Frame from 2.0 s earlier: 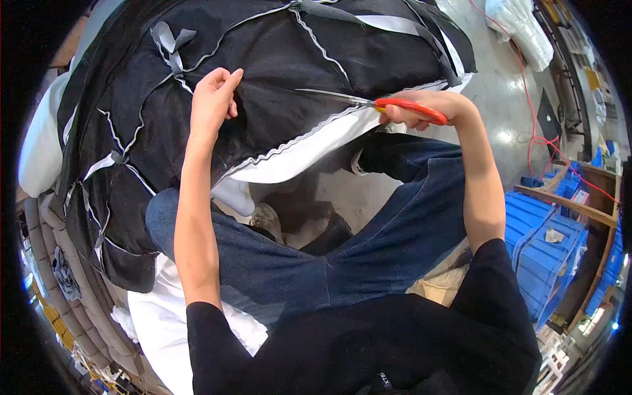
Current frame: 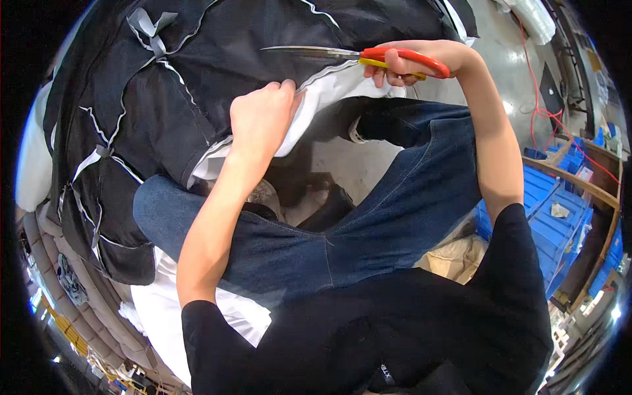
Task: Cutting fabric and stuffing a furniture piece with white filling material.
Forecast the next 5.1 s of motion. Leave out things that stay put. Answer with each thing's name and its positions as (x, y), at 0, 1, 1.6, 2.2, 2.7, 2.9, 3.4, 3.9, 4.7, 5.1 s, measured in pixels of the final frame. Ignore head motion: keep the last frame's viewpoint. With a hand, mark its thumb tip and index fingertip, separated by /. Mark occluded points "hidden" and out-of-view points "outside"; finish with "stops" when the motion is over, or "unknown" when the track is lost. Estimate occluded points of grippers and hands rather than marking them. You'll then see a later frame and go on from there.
red and yellow handled scissors: (363, 56) (401, 41) (366, 29) (384, 56) (383, 57) (371, 52) (350, 59) (316, 49) (231, 42) outside
black fabric furniture cover: (227, 69) (228, 64) (228, 64) (228, 64) (228, 64) (228, 64) (214, 69) (216, 72) (213, 78) (212, 47)
left hand: (302, 93)/(281, 97) (300, 81)/(298, 57) (286, 77)/(290, 57) (291, 83)/(292, 65) (288, 92)/(289, 66) (291, 91)/(290, 66) (293, 77)/(291, 71) (298, 85)/(303, 71) (296, 82)/(298, 73) (254, 86)/(247, 77)
right hand: (373, 68)/(366, 77) (424, 53)/(403, 66) (379, 48)/(367, 52) (403, 60)/(393, 81) (411, 54)/(397, 80) (395, 41)/(389, 76) (357, 71)/(360, 76) (323, 65)/(334, 71) (235, 47)/(263, 52) (397, 17)/(396, 12)

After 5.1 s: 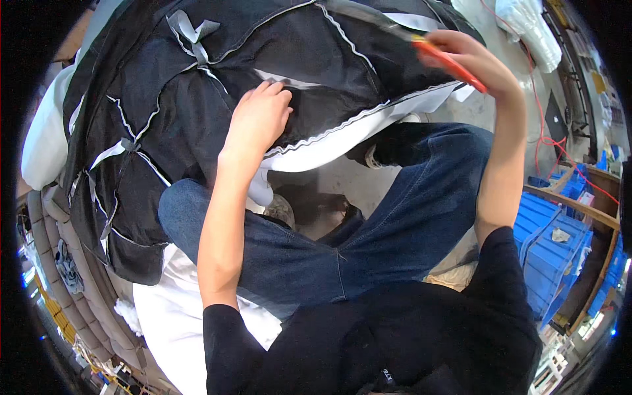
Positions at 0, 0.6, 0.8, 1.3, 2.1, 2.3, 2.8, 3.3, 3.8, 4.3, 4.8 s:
black fabric furniture cover: (247, 64) (244, 87) (244, 87) (244, 87) (244, 87) (244, 87) (244, 87) (244, 87) (236, 26) (255, 32) (269, 14)
large clump of white stuffing: hidden hidden (242, 359) (274, 339) (295, 354) (306, 353) (309, 321) (144, 306) (269, 119) (284, 139) (302, 115)
left hand: (289, 107)/(283, 97) (292, 165)/(290, 147) (236, 269)/(231, 261) (279, 316)/(262, 331) (298, 349)/(280, 361) (303, 347)/(292, 359) (305, 323)/(303, 324) (173, 282)/(155, 275) (246, 126)/(235, 77) (279, 127)/(279, 104) (297, 84)/(293, 72)

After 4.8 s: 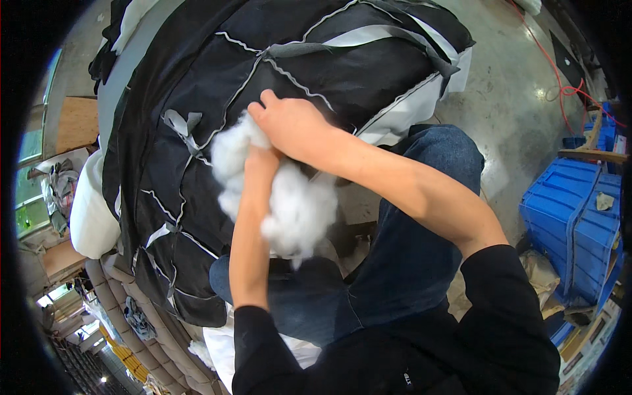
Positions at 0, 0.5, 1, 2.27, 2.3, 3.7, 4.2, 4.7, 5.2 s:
black fabric furniture cover: (237, 94) (236, 103) (240, 91) (210, 147) stops
large clump of white stuffing: (281, 193) (295, 216) (303, 213) (288, 218) (288, 204) (306, 197) (284, 186) (252, 214) (311, 207)
left hand: (287, 147)/(281, 136) (269, 144)/(264, 133) (293, 135)/(284, 120) (251, 177)/(232, 153) (257, 170)/(239, 145) (275, 171)/(265, 145) (285, 206)/(231, 167) (209, 219)/(196, 204) (281, 202)/(264, 180)
right hand: (277, 129)/(267, 115) (277, 128)/(269, 110) (275, 129)/(268, 113) (284, 169)/(274, 158) (288, 149)/(275, 133) (289, 155)/(276, 134) (263, 133)/(253, 124) (229, 168)/(213, 178) (268, 144)/(260, 150)

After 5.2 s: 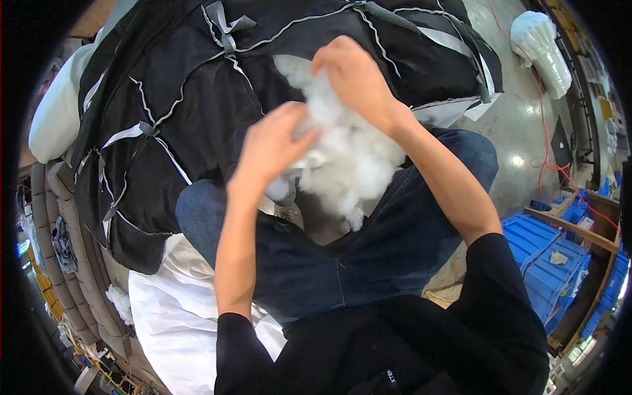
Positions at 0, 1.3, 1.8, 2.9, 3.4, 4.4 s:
black fabric furniture cover: (247, 89) (234, 102) (231, 105) (227, 111) (236, 91) (327, 43)
large clump of white stuffing: (341, 153) (327, 126) (335, 159) (330, 154) (332, 161) (315, 105)
left hand: (311, 134)/(300, 106) (297, 98)/(303, 76) (300, 118)/(303, 108) (294, 113)/(299, 92) (292, 120)/(298, 89) (299, 105)/(310, 63)
right hand: (330, 72)/(316, 74) (374, 10)/outside (331, 101)/(310, 89) (321, 90)/(300, 79) (285, 87)/(281, 84) (316, 97)/(312, 88)

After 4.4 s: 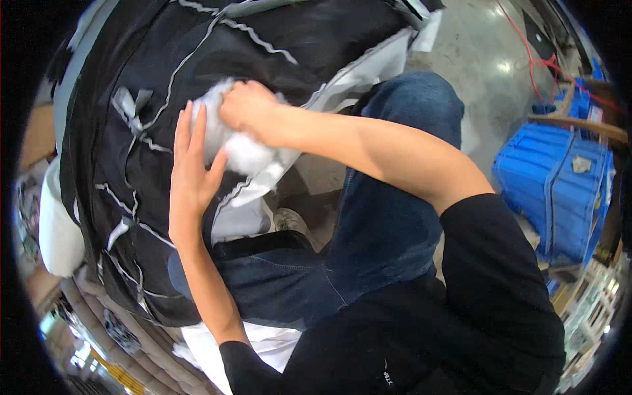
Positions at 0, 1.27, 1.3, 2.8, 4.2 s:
large clump of white stuffing: (237, 133) (220, 109) (216, 112) hidden hidden
left hand: (218, 147)/(203, 106) (255, 177)/(229, 133) (250, 165)/(226, 122) (193, 133)/(189, 125) (255, 114)/(249, 111)
right hand: (238, 122)/(232, 115) (248, 152)/(230, 130) (246, 144)/(231, 124) (211, 134)/(211, 134) (254, 82)/(253, 70)

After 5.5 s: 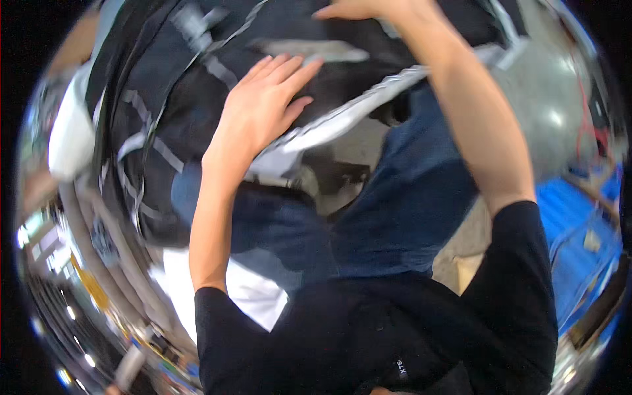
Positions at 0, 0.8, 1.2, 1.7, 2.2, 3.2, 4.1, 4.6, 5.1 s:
large white cloth sack: (242, 296) (282, 333) (286, 342) (270, 350) (262, 339) (188, 286) stops
smaller clump of white stuffing: hidden hidden hidden hidden hidden (321, 282) (142, 148) (157, 100) (157, 100)
left hand: (302, 95)/(305, 71) (332, 266)/(338, 270) (322, 366)/(316, 367) (352, 320)/(358, 323) (338, 283)/(340, 283) (316, 287)/(314, 287) (129, 171)/(109, 162) (219, 85)/(219, 50) (303, 52)/(301, 43)
right hand: (320, 18)/(340, 9) outside (188, 22)/(193, 9) (227, 115)/(220, 107) (233, 107)/(221, 95) (238, 84)/(222, 75) (217, 111)/(178, 105) (299, 72)/(288, 53) (324, 83)/(319, 45)

